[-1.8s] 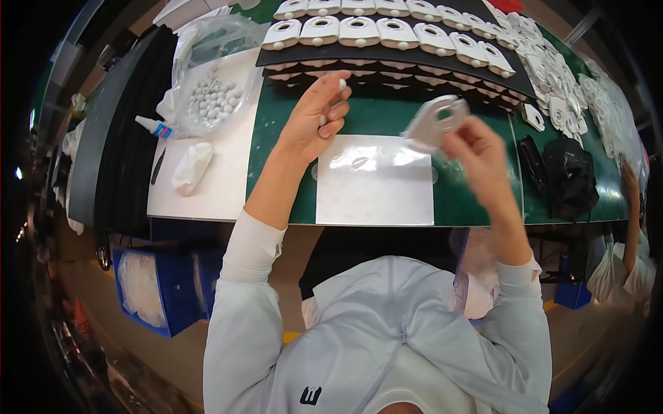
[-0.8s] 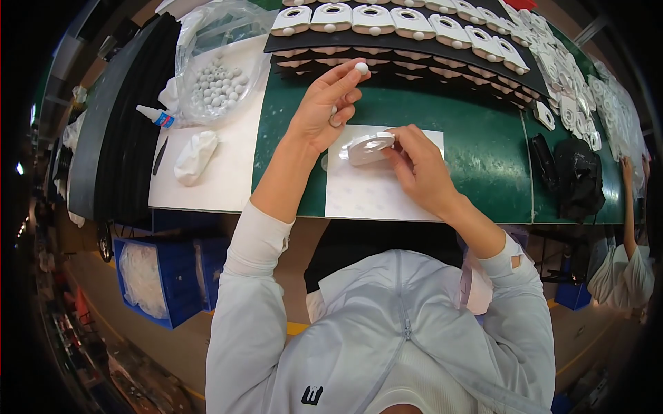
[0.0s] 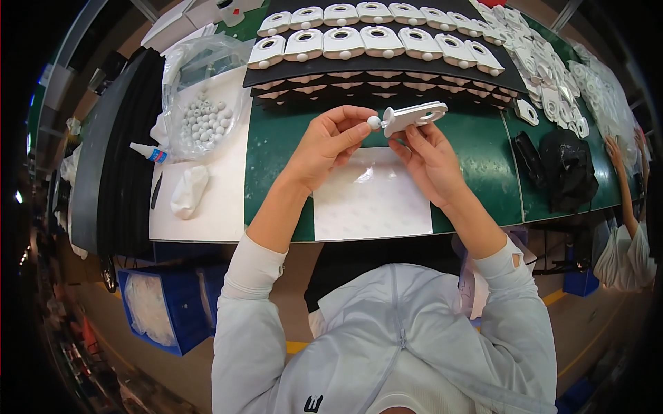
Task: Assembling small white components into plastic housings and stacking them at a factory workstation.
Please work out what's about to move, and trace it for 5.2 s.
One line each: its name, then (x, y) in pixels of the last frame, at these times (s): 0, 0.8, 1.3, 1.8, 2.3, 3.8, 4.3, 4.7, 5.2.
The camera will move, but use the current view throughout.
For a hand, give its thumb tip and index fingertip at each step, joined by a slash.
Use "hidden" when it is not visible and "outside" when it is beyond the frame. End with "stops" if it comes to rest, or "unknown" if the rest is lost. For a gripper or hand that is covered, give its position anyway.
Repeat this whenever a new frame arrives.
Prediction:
white plastic housing: (415, 117) (415, 121) (523, 63) (518, 66) (474, 52) (472, 23) (473, 20) (490, 18) hidden
small white ball: (374, 122) (386, 147) hidden hidden hidden hidden hidden hidden hidden
rows of assembled white housings: (379, 28) (379, 28) (379, 28) (379, 28) (380, 35) outside outside outside outside
left hand: (370, 127)/(374, 117) (369, 152)/(361, 129) (207, 107)/(205, 105) (202, 98)/(204, 93) (329, 66)/(319, 10) (369, 10)/outside (387, 9)/outside (409, 15)/outside (215, 145)/(208, 117)
right hand: (413, 127)/(403, 117) (421, 131)/(414, 120) (534, 66)/(533, 57) (514, 57)/(516, 49) (464, 73)/(459, 23) (467, 9)/(468, 6) (477, 25)/(482, 19) (479, 22)/(487, 15) (538, 113)/(538, 109)

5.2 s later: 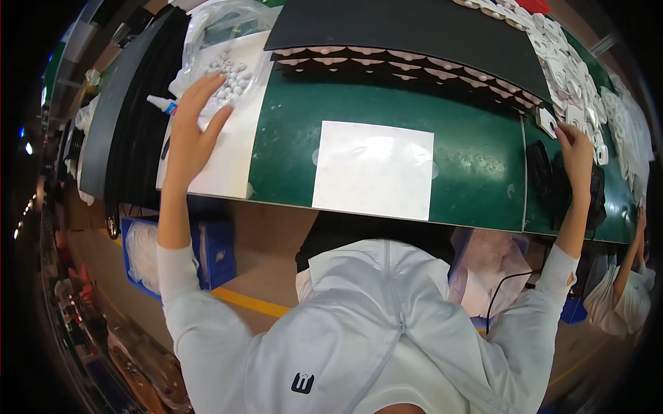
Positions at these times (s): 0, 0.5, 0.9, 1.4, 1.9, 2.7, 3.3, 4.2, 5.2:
white plastic housing: (547, 122) (547, 122) (547, 122) (547, 122) (547, 122) (547, 122) (547, 122) (547, 122) (562, 113)
crumpled white cloth: hidden (197, 151) (180, 156) (306, 216) (418, 157) (433, 183) (178, 155) hidden hidden
left hand: (225, 109)/(221, 82) (176, 160)/(160, 148) (175, 163)/(173, 165) (282, 204)/(282, 202) (377, 239)/(384, 235) (399, 245)/(383, 189) (185, 166)/(175, 160) (244, 71)/(239, 66) (196, 48)/(209, 48)
right hand: (555, 125)/(556, 121) (471, 147)/(468, 136) (451, 153)/(447, 142) (325, 224)/(330, 210) (414, 152)/(420, 146) (433, 188)/(427, 169) (472, 144)/(477, 114) (473, 148)/(473, 134) (559, 125)/(565, 116)

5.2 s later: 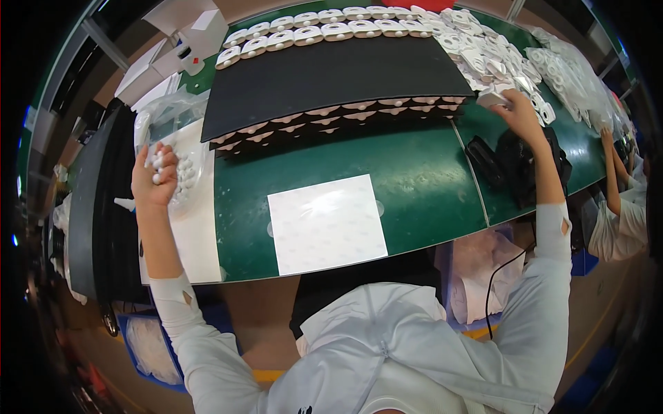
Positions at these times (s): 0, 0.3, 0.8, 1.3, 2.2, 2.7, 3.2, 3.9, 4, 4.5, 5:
white plastic housing: (494, 97) (466, 140) (346, 181) (312, 197) (347, 154) (349, 149) (345, 152) (281, 136) (238, 109) (227, 81) (224, 81)
handful of small white balls: (157, 166) (227, 190) (270, 169) (263, 168) (278, 162) (288, 181) (283, 173) (281, 183) (264, 170) (275, 170) (270, 175)
left hand: (147, 146)/(159, 144) (218, 162)/(233, 165) (265, 141)/(286, 135) (259, 141)/(274, 137) (292, 159)/(294, 143) (301, 160)/(304, 156) (306, 163)/(311, 160) (287, 158)/(289, 171) (252, 144)/(270, 157) (264, 146)/(283, 143) (263, 145)/(278, 149)
right hand: (495, 110)/(499, 99) (471, 150)/(472, 143) (358, 184)/(352, 175) (324, 197)/(321, 190) (350, 160)/(341, 149) (356, 153)/(347, 143) (352, 154)/(343, 144) (299, 134)/(290, 124) (263, 103)/(260, 91) (236, 70)/(242, 71) (425, 30)/(426, 23)

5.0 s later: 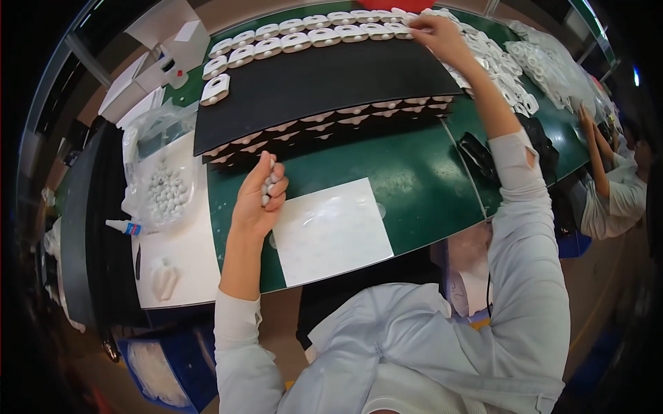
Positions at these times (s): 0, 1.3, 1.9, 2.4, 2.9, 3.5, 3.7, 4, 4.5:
white plastic housing: hidden (454, 107) (310, 207) (309, 212) (346, 157) (346, 158) (334, 164) (262, 103) (246, 77)
handful of small white balls: (269, 185) (272, 184) (268, 183) (269, 180) (277, 176) (290, 182) (291, 184) (277, 175) (278, 181)
left hand: (261, 155)/(275, 158) (275, 157)/(286, 148) (270, 154)/(280, 146) (268, 153)/(279, 146) (295, 167)/(299, 151) (315, 180)/(313, 175) (318, 194)/(311, 181) (271, 158)/(285, 152) (259, 147)/(290, 155)
right hand: (414, 32)/(414, 26) (465, 116)/(463, 105) (328, 201)/(324, 197) (328, 206)/(322, 196) (352, 161)/(343, 152) (353, 158)/(343, 149) (344, 159)/(334, 152) (284, 95)/(279, 88) (252, 67)/(259, 68)

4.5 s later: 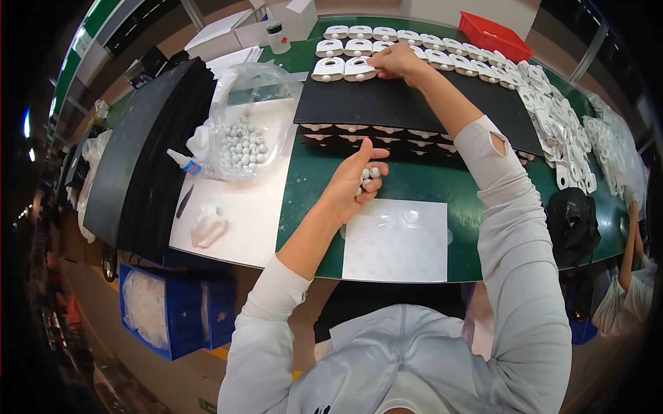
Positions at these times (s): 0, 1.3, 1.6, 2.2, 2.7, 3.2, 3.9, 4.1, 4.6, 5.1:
white plastic housing: hidden hidden hidden (570, 155) (544, 154) (392, 209) (385, 220) (391, 215) (444, 179) (432, 189)
handful of small white balls: (368, 177) (353, 178) (363, 175) (356, 177) (355, 174) (355, 177) (358, 177) (358, 181) (378, 182) (379, 190)
left hand: (363, 138)/(384, 156) (367, 161)/(377, 150) (363, 164)/(373, 148) (363, 155)/(373, 149) (357, 144)/(377, 151) (371, 148)/(376, 144) (374, 149)/(382, 140) (377, 154)/(383, 141) (403, 185)/(401, 177) (402, 203)/(395, 196)
right hand: (367, 61)/(371, 64) (470, 51)/(467, 43) (582, 168)/(586, 166) (569, 166)/(578, 165) (550, 160)/(552, 150) (405, 212)/(403, 203) (403, 217)/(399, 209) (405, 215)/(402, 205) (444, 182)/(436, 170) (433, 189)/(428, 176)

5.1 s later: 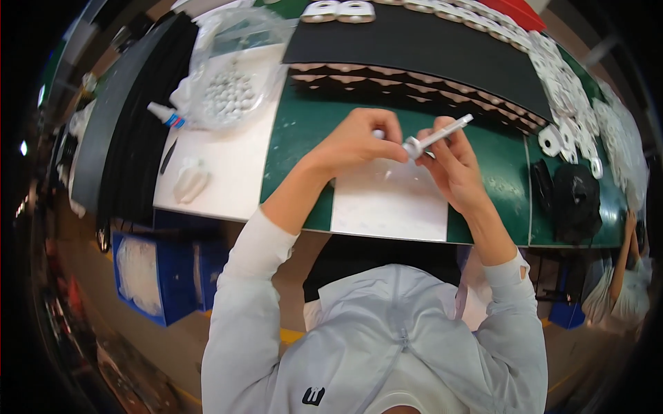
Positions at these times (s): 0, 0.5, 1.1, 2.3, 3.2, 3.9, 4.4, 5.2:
white plastic housing: (439, 136) (392, 107) (296, 134) (400, 17) stops
white plastic housing: (550, 140) (550, 140) (550, 140) (550, 140) (549, 142) (425, 149) (389, 158) (433, 135)
crumpled white cloth: (191, 181) (215, 152) (261, 174) (221, 167) (216, 173) stops
handful of small white balls: (378, 135) (307, 150) (220, 175) hidden (353, 125) (354, 124) (355, 122) (359, 131)
left hand: (403, 151)/(395, 142) (231, 155)/(224, 146) (248, 153)/(246, 149) (217, 152)/(215, 143) (376, 102)/(382, 99) (381, 95)/(388, 87) (375, 88)/(389, 89) (388, 102)/(398, 96)
right hand: (439, 139)/(433, 124) (420, 114)/(404, 100) (314, 125)/(307, 128) (408, 10)/(406, 12) (562, 154)/(552, 139) (444, 158)/(436, 147) (403, 163)/(401, 157) (431, 143)/(423, 134)

